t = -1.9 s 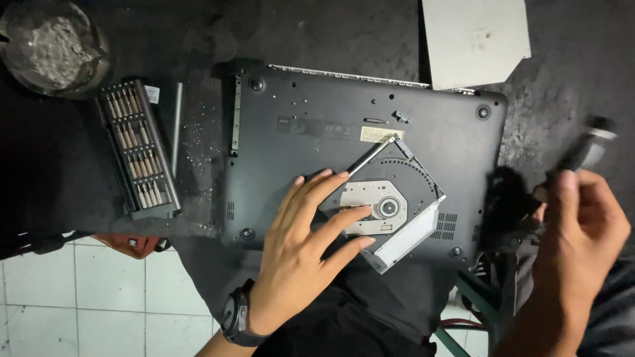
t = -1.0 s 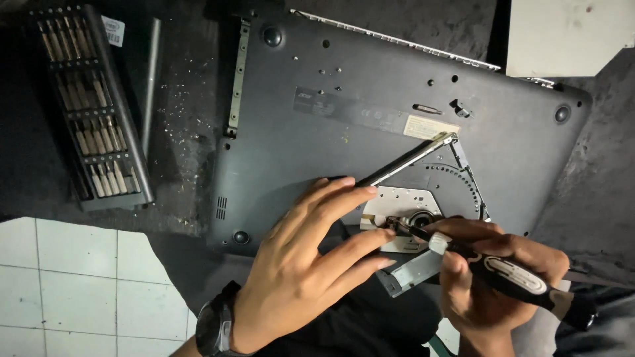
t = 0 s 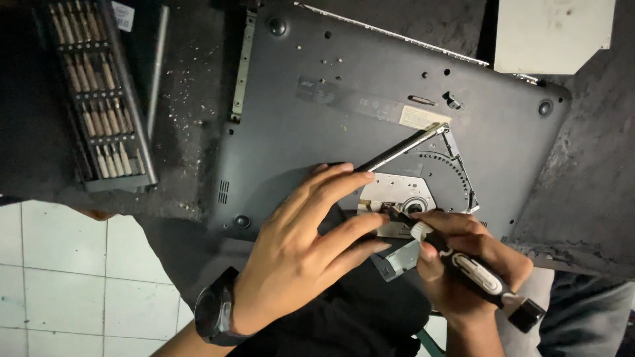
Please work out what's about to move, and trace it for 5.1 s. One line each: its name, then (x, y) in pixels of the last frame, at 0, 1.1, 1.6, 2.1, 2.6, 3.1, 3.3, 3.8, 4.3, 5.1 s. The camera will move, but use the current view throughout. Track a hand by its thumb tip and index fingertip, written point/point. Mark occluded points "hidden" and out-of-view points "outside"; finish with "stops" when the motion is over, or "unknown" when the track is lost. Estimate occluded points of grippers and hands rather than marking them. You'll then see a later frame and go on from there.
right hand: (426, 241)/(444, 255) (457, 252)/(444, 246) (425, 236)/(431, 230) (427, 240)/(441, 252) (426, 240)/(436, 253) (423, 249)/(447, 264) (416, 240)/(433, 230) (432, 246)/(435, 254) (437, 244)/(450, 242) (443, 257)/(435, 242)

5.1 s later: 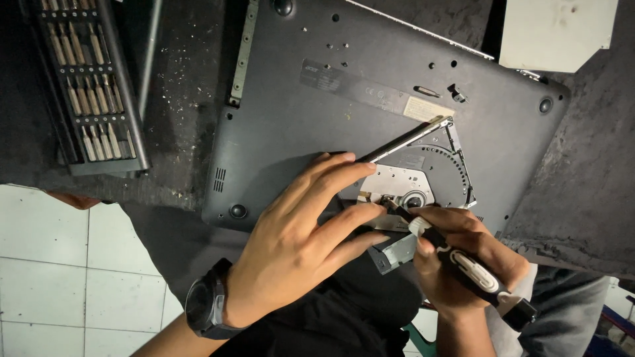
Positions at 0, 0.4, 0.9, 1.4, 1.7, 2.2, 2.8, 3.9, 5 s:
right hand: (442, 250)/(434, 236) (420, 229)/(434, 220) (433, 253)/(413, 243) (421, 230)/(437, 233) (421, 240)/(439, 253) (419, 238)/(439, 256) (422, 242)/(450, 254) (419, 233)/(434, 240) (424, 237)/(451, 255)

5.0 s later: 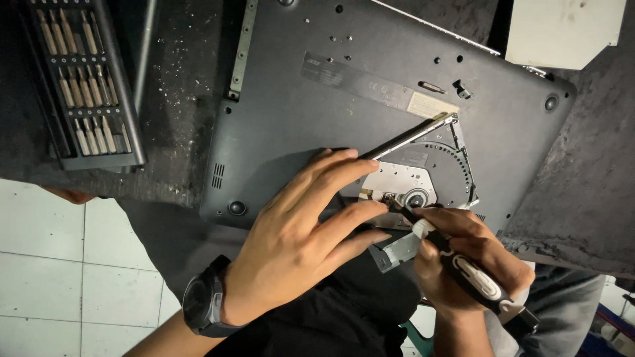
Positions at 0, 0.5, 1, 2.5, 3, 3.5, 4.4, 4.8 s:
right hand: (425, 236)/(452, 255) (431, 229)/(452, 238) (427, 226)/(447, 236) (449, 236)/(450, 233) (418, 234)/(436, 248) (419, 235)/(420, 222) (410, 228)/(431, 219) (420, 240)/(444, 254)

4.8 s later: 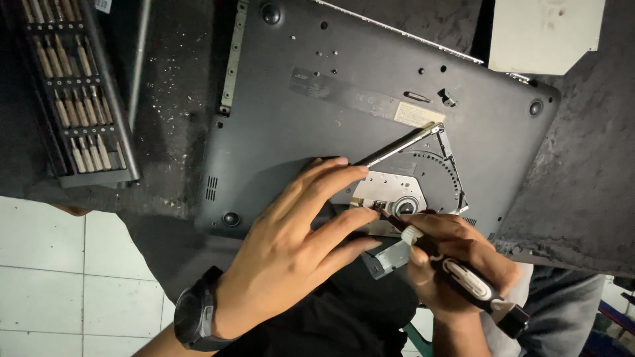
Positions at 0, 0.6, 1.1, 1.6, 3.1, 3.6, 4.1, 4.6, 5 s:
right hand: (413, 244)/(437, 257) (415, 243)/(440, 260) (420, 242)/(447, 259) (415, 236)/(426, 240) (421, 246)/(447, 259) (422, 238)/(441, 259) (421, 237)/(438, 257) (422, 236)/(439, 245) (426, 236)/(440, 235)

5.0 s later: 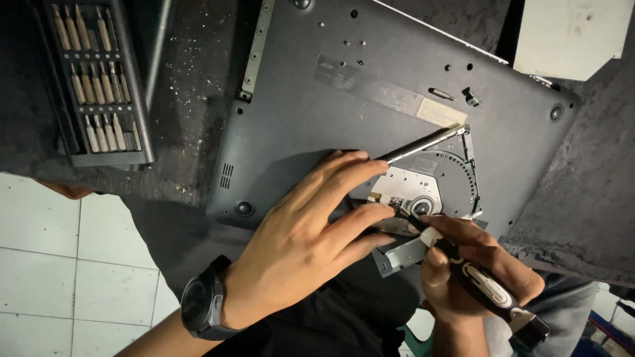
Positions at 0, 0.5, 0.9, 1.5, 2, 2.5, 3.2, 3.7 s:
black and white handled brush tool: (474, 275) (472, 276) (469, 275) (584, 330) (439, 339) (436, 312) (436, 302) (434, 331)
laptop optical disc drive: (418, 200) (418, 201) (416, 201) (412, 200) (433, 196) (443, 208) stops
left hand: (388, 241)/(384, 210) (390, 240)/(386, 211) (388, 240)/(385, 211) (407, 283)/(414, 238) (454, 319)/(459, 259) outside/(462, 339) unknown
right hand: (440, 237)/(452, 236) (436, 241)/(450, 252) (436, 232)/(452, 221) (567, 316)/(555, 311) (426, 325)/(442, 332) (425, 301)/(437, 304) (422, 296)/(433, 303) (426, 321)/(434, 321)

